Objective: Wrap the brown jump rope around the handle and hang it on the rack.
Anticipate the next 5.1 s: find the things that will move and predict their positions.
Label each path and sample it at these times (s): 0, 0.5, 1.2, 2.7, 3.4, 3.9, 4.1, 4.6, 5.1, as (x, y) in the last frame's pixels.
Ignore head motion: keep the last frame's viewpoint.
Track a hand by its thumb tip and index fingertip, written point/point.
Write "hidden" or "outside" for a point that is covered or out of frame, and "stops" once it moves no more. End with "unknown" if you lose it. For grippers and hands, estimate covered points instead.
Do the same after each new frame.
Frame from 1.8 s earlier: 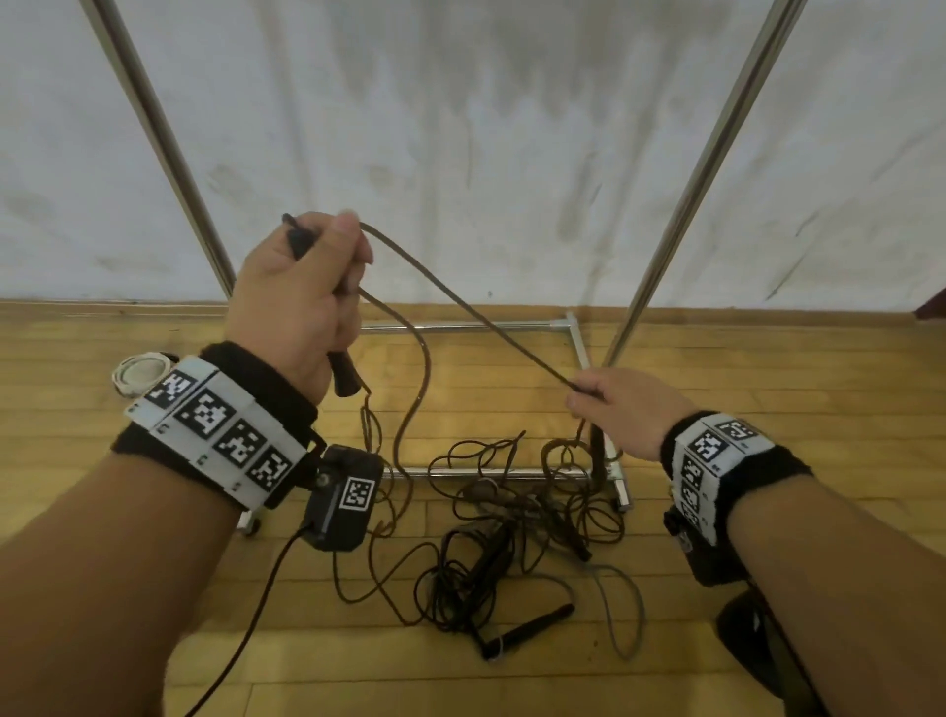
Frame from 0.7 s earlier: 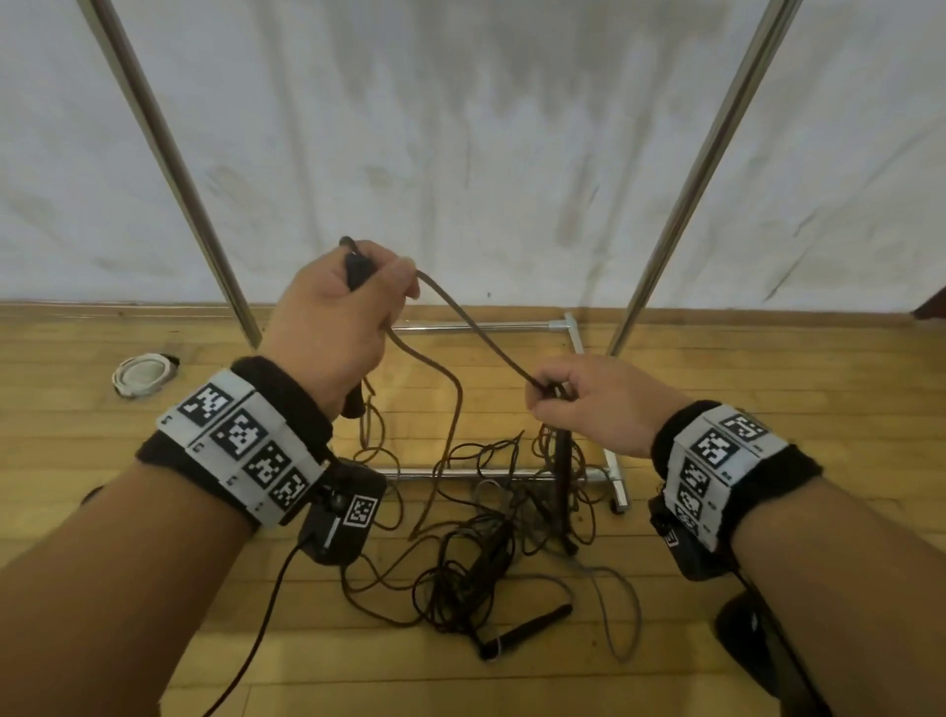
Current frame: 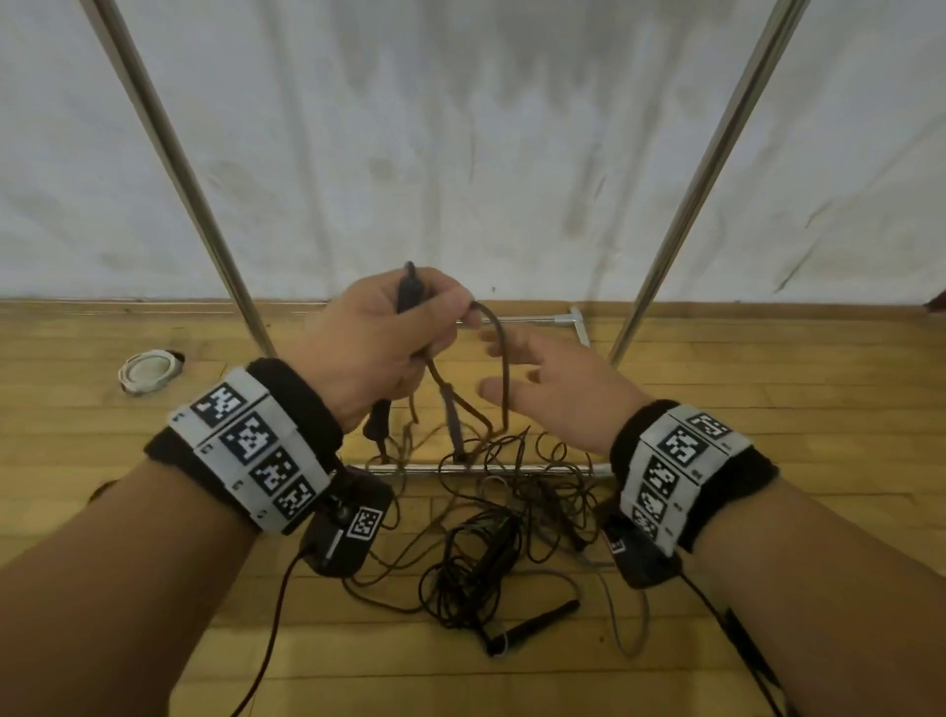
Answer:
brown jump rope with dark handles: (421, 347) (391, 348) (416, 370) (285, 315) (395, 367) (434, 361) (437, 365) (480, 402) (476, 438)
left hand: (457, 289)/(468, 313) (406, 266)/(418, 286) (432, 340)/(412, 320) (252, 245)/(265, 189) (397, 304)/(420, 279) (409, 301)/(420, 282) (404, 293)/(405, 271) (484, 442)/(468, 407) (468, 469)/(461, 456)
right hand: (475, 381)/(472, 339) (500, 378)/(478, 410) (526, 399)/(530, 435) (545, 496)/(547, 522) (562, 389)/(533, 336) (463, 359)/(455, 356) (474, 348)/(452, 390) (509, 350)/(505, 384) (510, 396)/(518, 401)

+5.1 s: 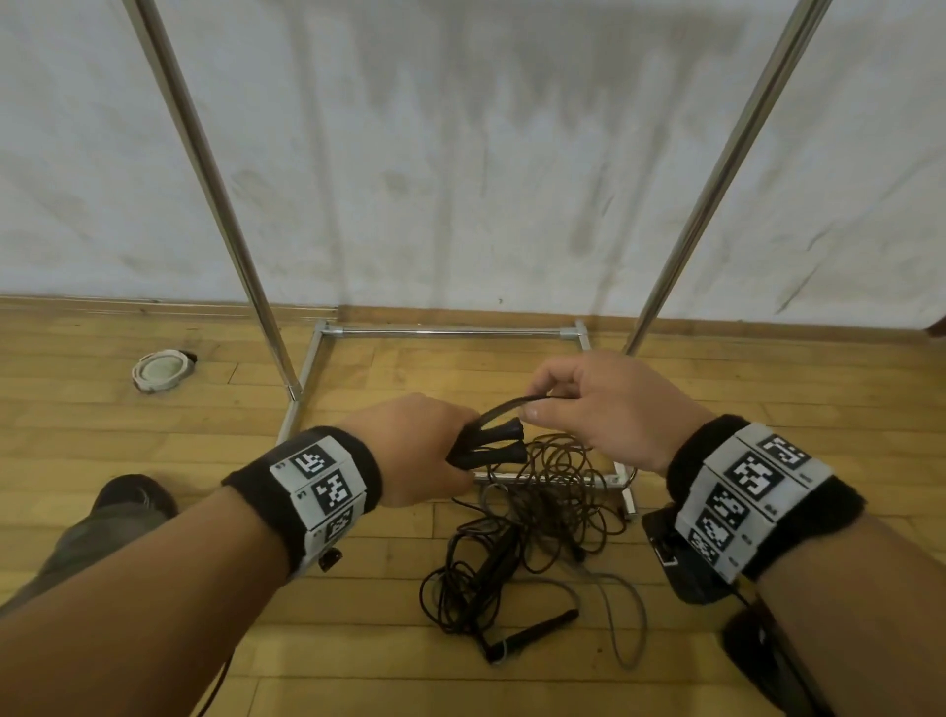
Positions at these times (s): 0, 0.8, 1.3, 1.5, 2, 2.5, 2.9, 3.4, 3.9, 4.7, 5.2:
brown jump rope with dark handles: (485, 441) (475, 399) (474, 390) (467, 395) (514, 482) (451, 366) (491, 459) (531, 470) (467, 434) (512, 447) (500, 419)
left hand: (476, 470)/(471, 457) (478, 431)/(464, 423) (485, 418)/(473, 413) (472, 417)/(455, 422) (501, 499)/(505, 479) (443, 390)/(436, 390) (469, 463)/(477, 448) (519, 482)/(515, 470) (447, 442)/(450, 429) (503, 448)/(498, 415) (467, 415)/(468, 393)
right hand: (519, 401)/(526, 406) (526, 373)/(527, 394) (521, 391)/(507, 413) (520, 414)/(505, 408) (529, 396)/(522, 400) (509, 410)/(511, 448) (512, 447)/(519, 463) (521, 406)/(525, 426) (480, 487)/(490, 499) (525, 411)/(508, 440) (521, 386)/(497, 418)

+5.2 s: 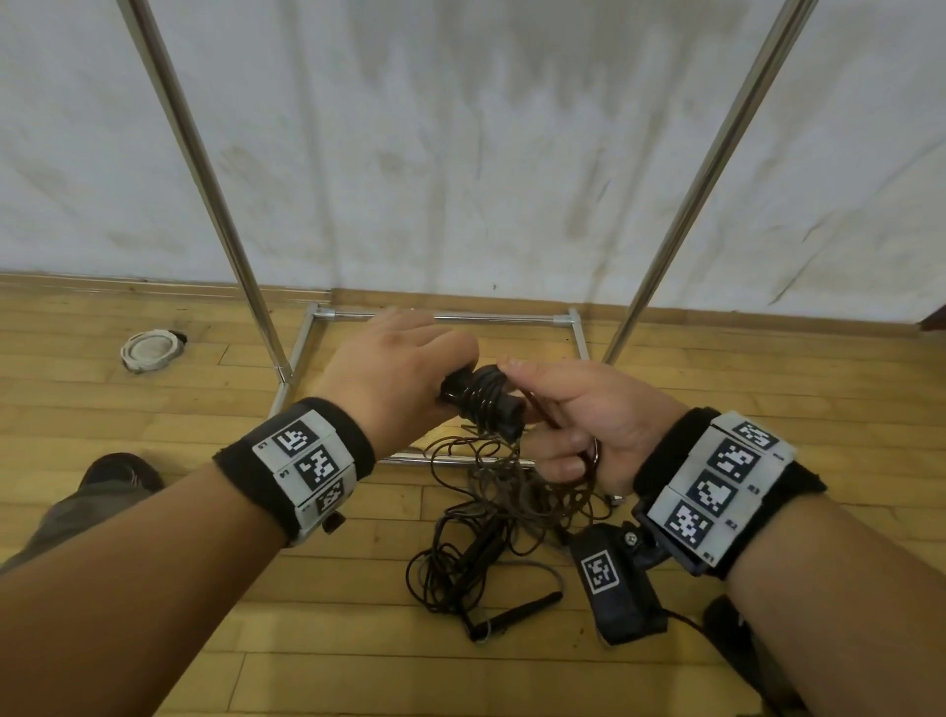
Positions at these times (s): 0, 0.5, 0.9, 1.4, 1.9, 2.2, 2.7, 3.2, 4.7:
brown jump rope with dark handles: (482, 399) (476, 348) (441, 364) (446, 351) (522, 505) (467, 445) (457, 366) (511, 444) (512, 544)
left hand: (450, 395)/(451, 373) (437, 360)/(420, 303) (476, 375)/(490, 405) (474, 354)/(472, 377) (493, 554)/(484, 539) (470, 474)/(472, 463) (471, 347)/(471, 380) (501, 483)/(503, 475) (487, 575)/(485, 559)
right hand: (502, 366)/(479, 398) (497, 359)/(483, 365) (446, 405)/(459, 409) (508, 378)/(504, 406) (512, 464)/(529, 470) (481, 444)/(473, 457) (491, 398)/(499, 444) (522, 459)/(518, 462) (501, 449)/(511, 463)

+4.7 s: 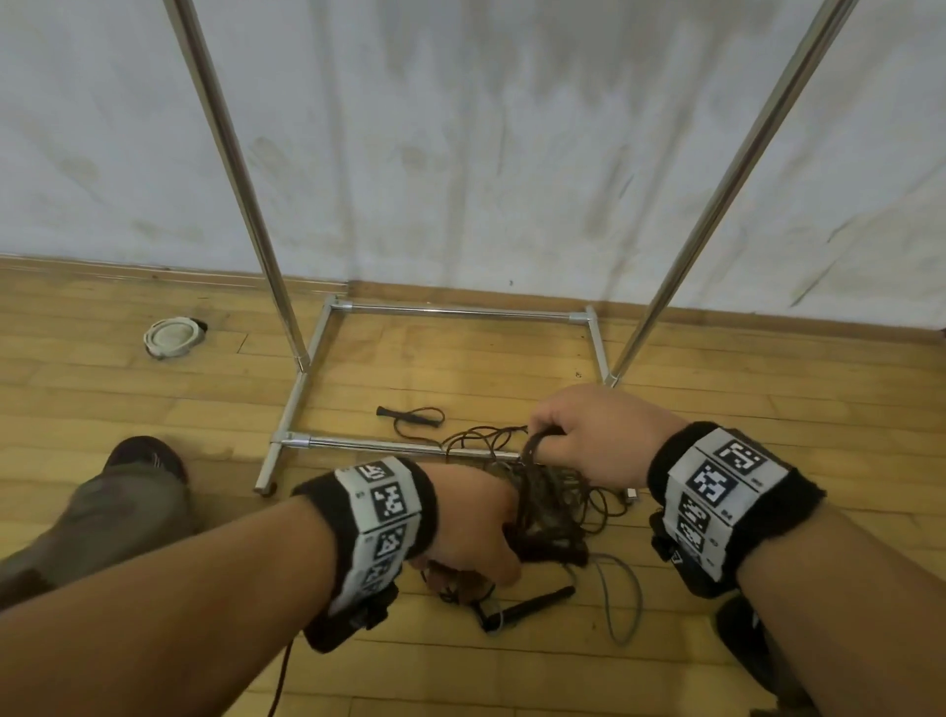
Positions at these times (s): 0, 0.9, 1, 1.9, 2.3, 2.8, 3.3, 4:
brown jump rope with dark handles: (535, 535) (473, 373) (482, 388) (446, 347) (388, 311) (448, 365) (479, 384) (530, 492)
left hand: (510, 565)/(507, 550) (490, 333)/(501, 383) (507, 356)/(513, 404) (480, 311)/(471, 330) (405, 271)/(407, 289) (474, 341)/(471, 350) (509, 366)/(509, 373) (515, 517)/(510, 499)
right hand: (527, 441)/(535, 456) (523, 412)/(534, 447) (524, 416)/(532, 450) (543, 410)/(546, 436) (615, 449)/(615, 460) (580, 406)/(559, 378) (498, 424)/(483, 402) (537, 451)/(542, 461)

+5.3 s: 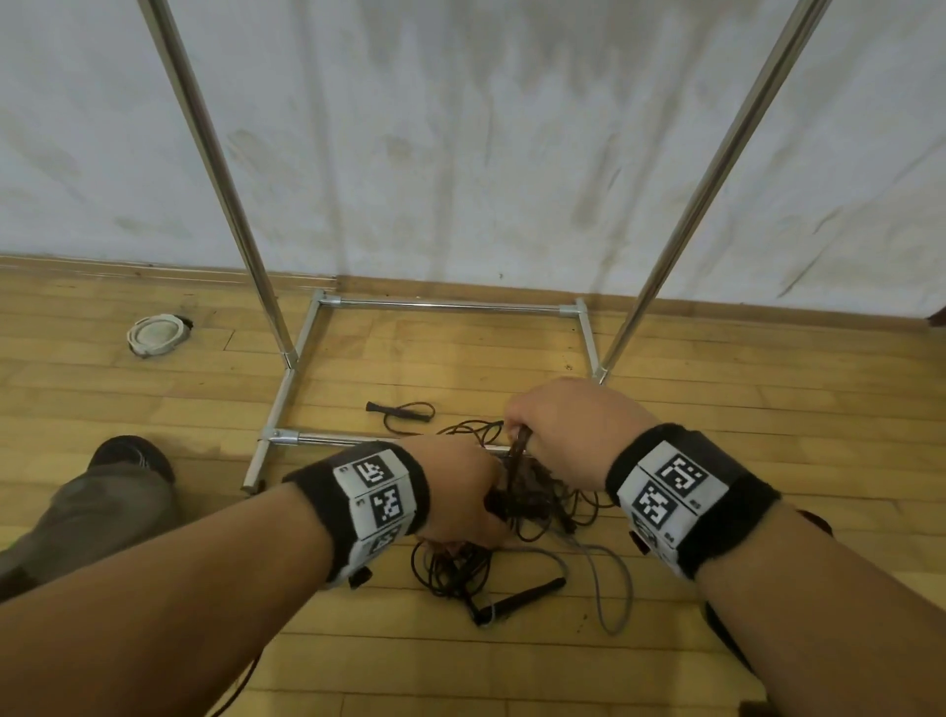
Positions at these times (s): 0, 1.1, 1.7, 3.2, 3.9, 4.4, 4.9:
brown jump rope with dark handles: (514, 500) (528, 517) (425, 346) (462, 398) (461, 381) (470, 379) (495, 358)
left hand: (506, 526)/(480, 518) (522, 555)/(491, 548) (460, 373)/(466, 339) (496, 347)/(499, 383) (480, 335)/(493, 365) (483, 336)/(495, 358) (494, 336)/(496, 353)
right hand: (524, 428)/(514, 439) (518, 448)/(516, 454) (480, 414)/(490, 434) (527, 361)/(522, 365) (543, 319)/(525, 312) (529, 327)/(511, 321) (522, 330)/(498, 321)

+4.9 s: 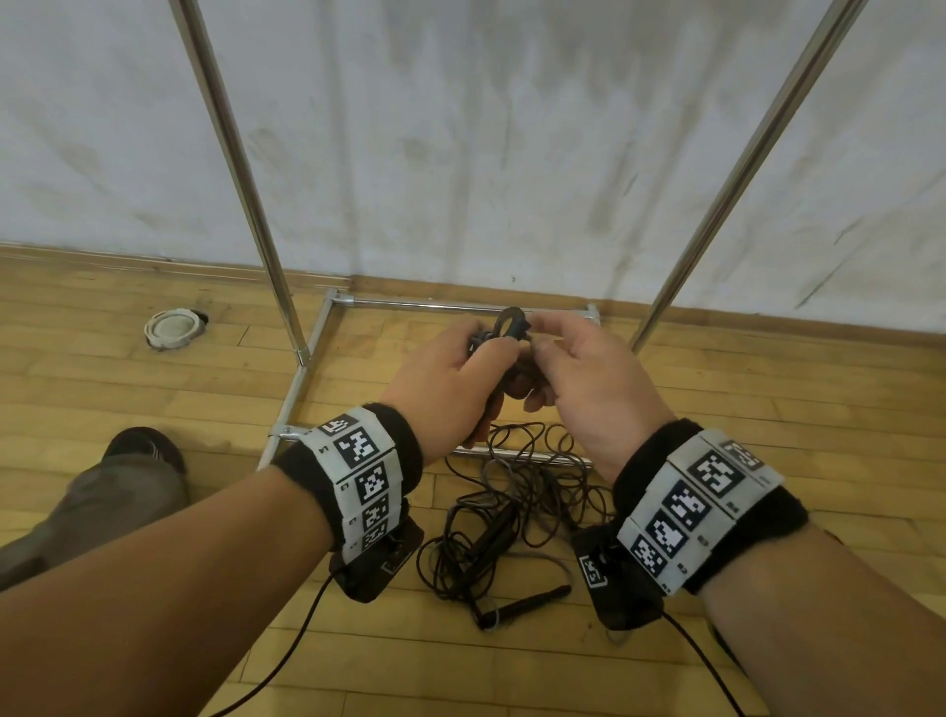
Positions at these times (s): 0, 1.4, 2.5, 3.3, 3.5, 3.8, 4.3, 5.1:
brown jump rope with dark handles: (510, 362) (524, 383) (534, 373) (529, 374) (538, 381) (541, 386) (493, 402) (527, 375)
left hand: (510, 340)/(512, 357) (517, 348)/(524, 385) (525, 347)/(525, 365) (519, 346)/(520, 371) (521, 348)/(522, 359) (538, 364)/(534, 362) (497, 343)/(496, 347) (509, 377)/(504, 392)
right hand: (538, 335)/(514, 325) (558, 355)/(549, 300) (549, 316)/(546, 319) (543, 335)/(543, 312) (545, 336)/(551, 311) (545, 339)/(552, 326) (516, 361)/(519, 325) (513, 396)/(541, 362)

